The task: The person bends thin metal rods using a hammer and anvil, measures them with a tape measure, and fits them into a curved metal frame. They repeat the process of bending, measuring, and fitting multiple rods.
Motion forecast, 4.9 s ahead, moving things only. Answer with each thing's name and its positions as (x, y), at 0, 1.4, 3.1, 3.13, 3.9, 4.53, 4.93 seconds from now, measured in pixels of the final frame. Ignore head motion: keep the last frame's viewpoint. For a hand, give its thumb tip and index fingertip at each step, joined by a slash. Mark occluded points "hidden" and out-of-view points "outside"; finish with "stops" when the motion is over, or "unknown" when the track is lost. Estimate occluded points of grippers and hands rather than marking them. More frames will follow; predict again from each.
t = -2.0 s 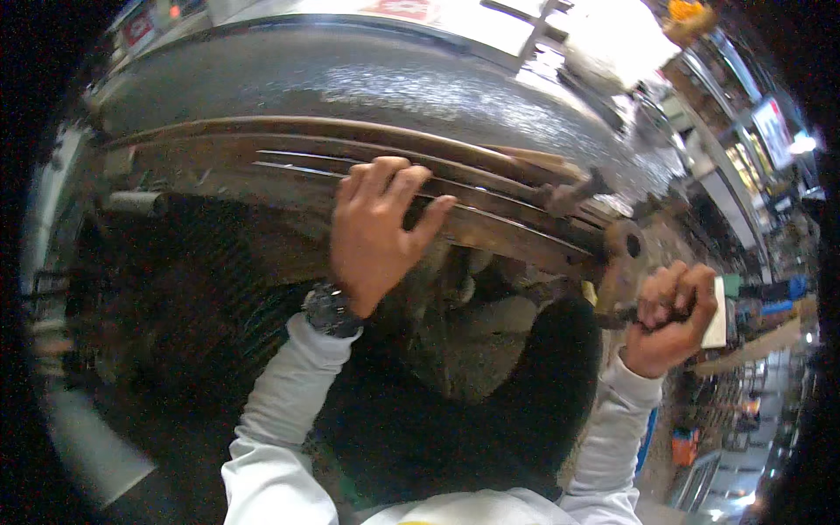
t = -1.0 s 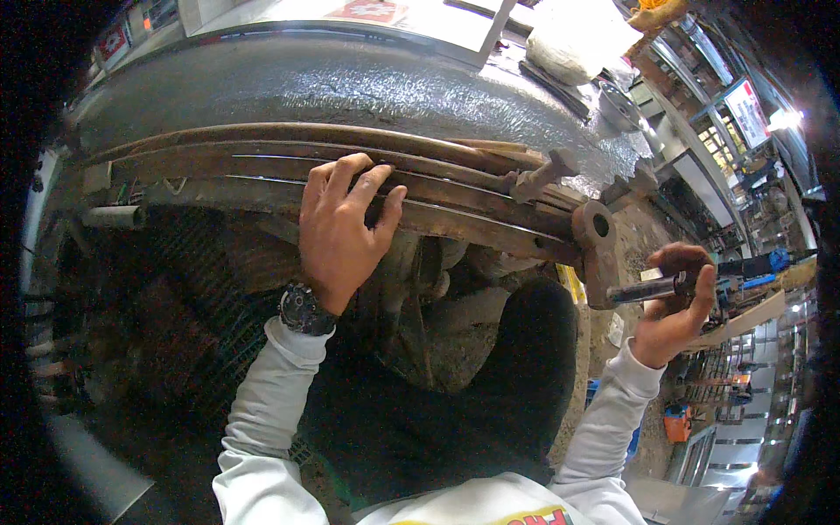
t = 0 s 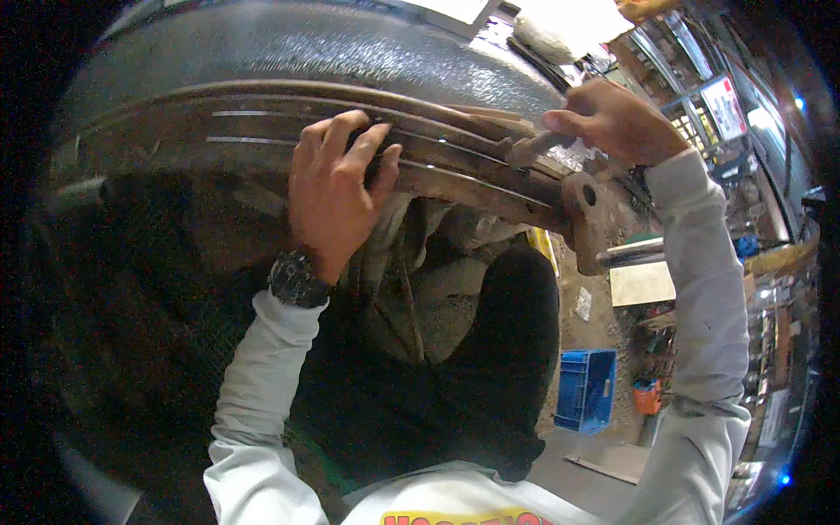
U-shaped thin metal rod: (413, 164) (391, 184) (406, 167) (406, 168) (418, 162) (406, 165) (408, 167)
white marker pen: hidden (638, 111) (704, 94) (713, 100) (499, 265) (480, 286) (486, 289)
left hand: (391, 149)/(380, 125) (336, 170)/(331, 151) (378, 169)/(372, 150) (382, 166)/(375, 148) (399, 159)/(394, 138) (373, 164)/(377, 138) (365, 165)/(369, 139)
right hand: (548, 122)/(566, 117) (640, 106)/(633, 105) (699, 92)/(697, 81) (708, 95)/(705, 84) (496, 280)/(487, 264) (475, 277)/(465, 281) (482, 285)/(465, 284)

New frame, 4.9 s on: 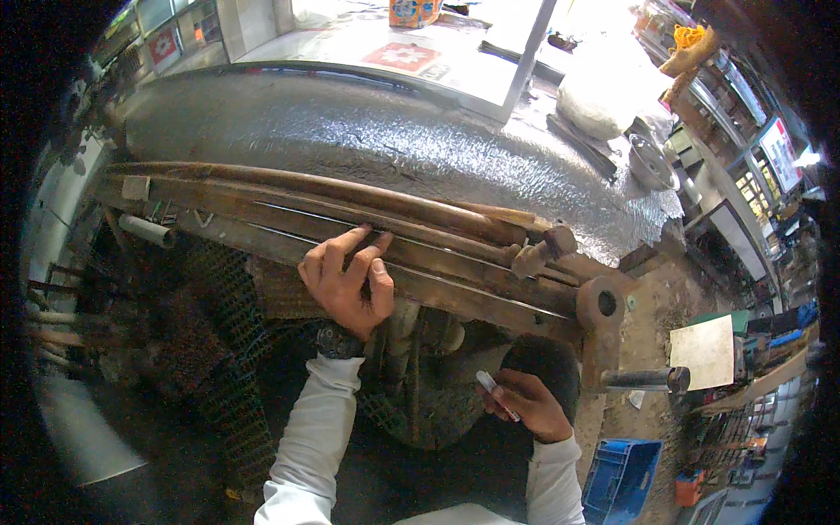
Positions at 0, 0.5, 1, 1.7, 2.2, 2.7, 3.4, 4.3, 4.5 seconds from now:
U-shaped thin metal rod: (420, 270) (417, 269) (416, 270) (414, 267) (424, 271) (371, 231) (387, 220) (443, 269) (416, 264)
white marker pen: (497, 395) (513, 384) (672, 506) (636, 183) (723, 191) (391, 164) (308, 145) (510, 290) (768, 416)
left hand: (377, 266)/(383, 239) (378, 263)/(385, 238) (376, 264)/(383, 239) (374, 263)/(380, 237) (398, 263)/(395, 243) (425, 270)/(419, 245) (457, 281)/(444, 249) (422, 266)/(415, 242) (400, 265)/(398, 240)
right hand: (492, 391)/(480, 386) (514, 382)/(497, 382) (660, 492)/(639, 470) (621, 189)/(638, 175) (720, 193)/(718, 163) (358, 159)/(355, 143) (271, 184)/(280, 172) (452, 294)/(463, 248) (751, 401)/(760, 342)

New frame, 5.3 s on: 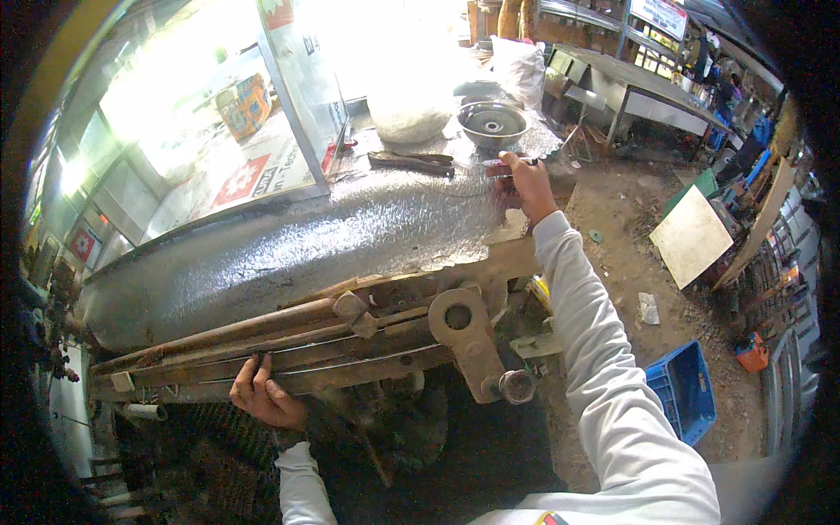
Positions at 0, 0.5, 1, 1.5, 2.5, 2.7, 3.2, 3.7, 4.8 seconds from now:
rusty bending lever with handle: (482, 365) (482, 365) (482, 365) (482, 365) (474, 373) (507, 316) (494, 276) (435, 260) (434, 261)
white marker pen: (517, 161) (500, 168) (478, 146) (443, 126) (451, 192) stops
left hand: (268, 385)/(258, 361) (262, 390)/(251, 366) (263, 388)/(253, 362) (265, 390)/(255, 365) (285, 373)/(273, 371) (282, 372)/(271, 371) (275, 368)/(271, 365) (305, 371)/(299, 366) (291, 348)/(289, 343)
right hand: (494, 160)/(492, 162) (484, 163)/(481, 168) (459, 148)/(463, 151) (427, 130)/(441, 128) (517, 362)/(490, 354) (557, 250)/(535, 266) (525, 204)/(507, 191) (430, 195)/(428, 179) (468, 257)/(473, 239)

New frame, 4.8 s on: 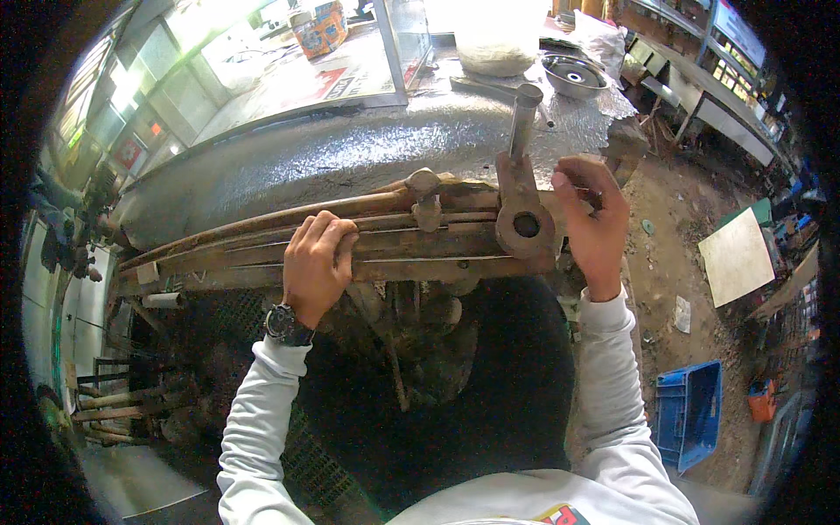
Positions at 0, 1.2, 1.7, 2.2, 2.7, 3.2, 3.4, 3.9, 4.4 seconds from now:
rusty bending lever with handle: (517, 173) (517, 173) (517, 173) (577, 254) (508, 178) (570, 213) stops
rusty clamp bolt: (424, 186) (407, 186) (420, 179) (423, 188) (423, 188) (429, 182) (418, 182) stops
right hand: (552, 176)/(558, 161) (418, 220)/(409, 200) (410, 197)/(426, 160) (604, 213)/(629, 205) (480, 122)/(487, 103) (412, 201)/(448, 170) (427, 209)/(431, 180) (440, 198)/(440, 167) (434, 199)/(425, 171)

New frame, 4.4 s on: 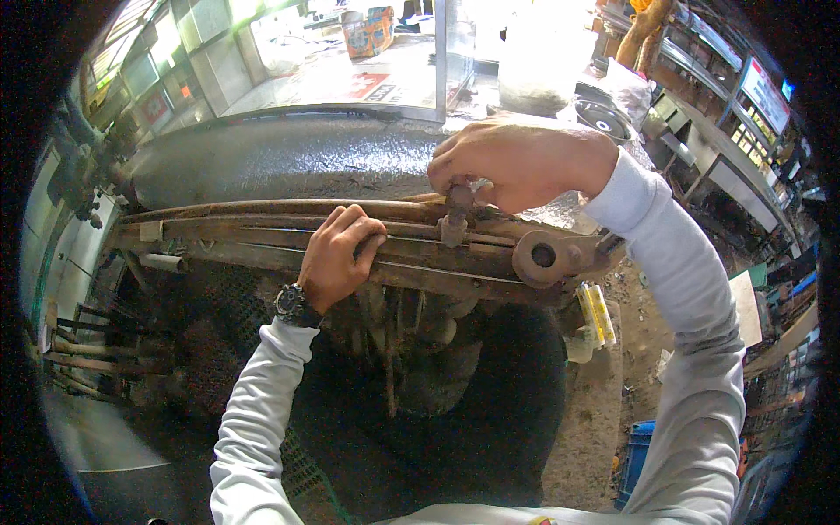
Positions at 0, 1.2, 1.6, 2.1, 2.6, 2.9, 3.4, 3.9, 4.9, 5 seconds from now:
U-shaped thin metal rod: (391, 264) (407, 276) (404, 275) (412, 261) (441, 262) (441, 262) (441, 262) (441, 262) (418, 269) (410, 269)
rusty bending lever with handle: (584, 255) (510, 214) (498, 210) (508, 207) (557, 203) (519, 184) (513, 194) (543, 212) stops
rusty clamp bolt: (459, 198) (485, 204) stops
left hand: (379, 237)/(378, 230) (375, 266)/(380, 258) (362, 263)/(369, 256) (365, 260)/(372, 251) (452, 96)/(435, 70) (520, 87)/(521, 81) (522, 106)/(509, 96) (451, 179)/(452, 146) (344, 249)/(350, 241) (355, 251)/(360, 244)
right hand: (462, 219)/(458, 190) (488, 113)/(490, 109) (473, 110)/(479, 99) (476, 103)/(479, 87) (584, 195)/(578, 173) (521, 333)/(525, 322) (448, 327)/(444, 326) (542, 291)/(552, 264) (586, 273)/(572, 249) (590, 276)/(575, 251)

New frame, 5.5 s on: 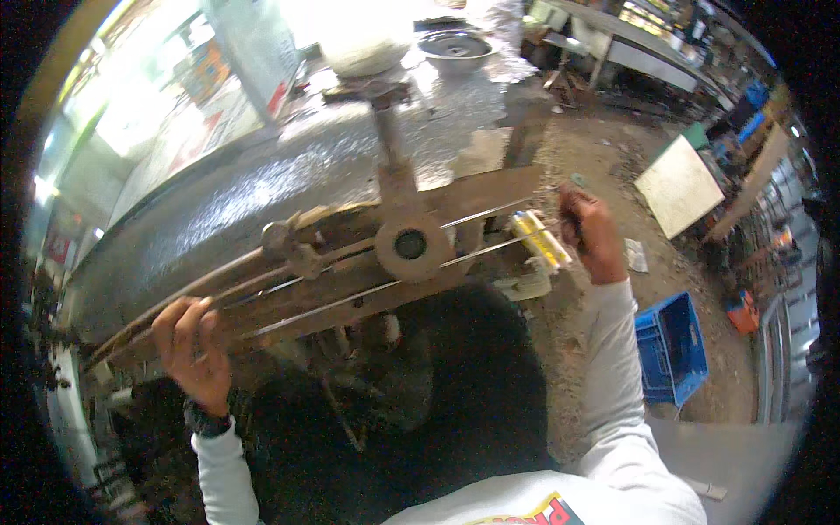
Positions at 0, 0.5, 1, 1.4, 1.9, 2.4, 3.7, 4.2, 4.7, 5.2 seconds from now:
U-shaped thin metal rod: (387, 285) (691, 202) hidden hidden hidden hidden (807, 226) (821, 267) hidden hidden
left hand: (207, 317)/(205, 304) (165, 305)/(149, 294) unknown
right hand: (566, 186)/(564, 208) (760, 180)/(752, 184) unknown

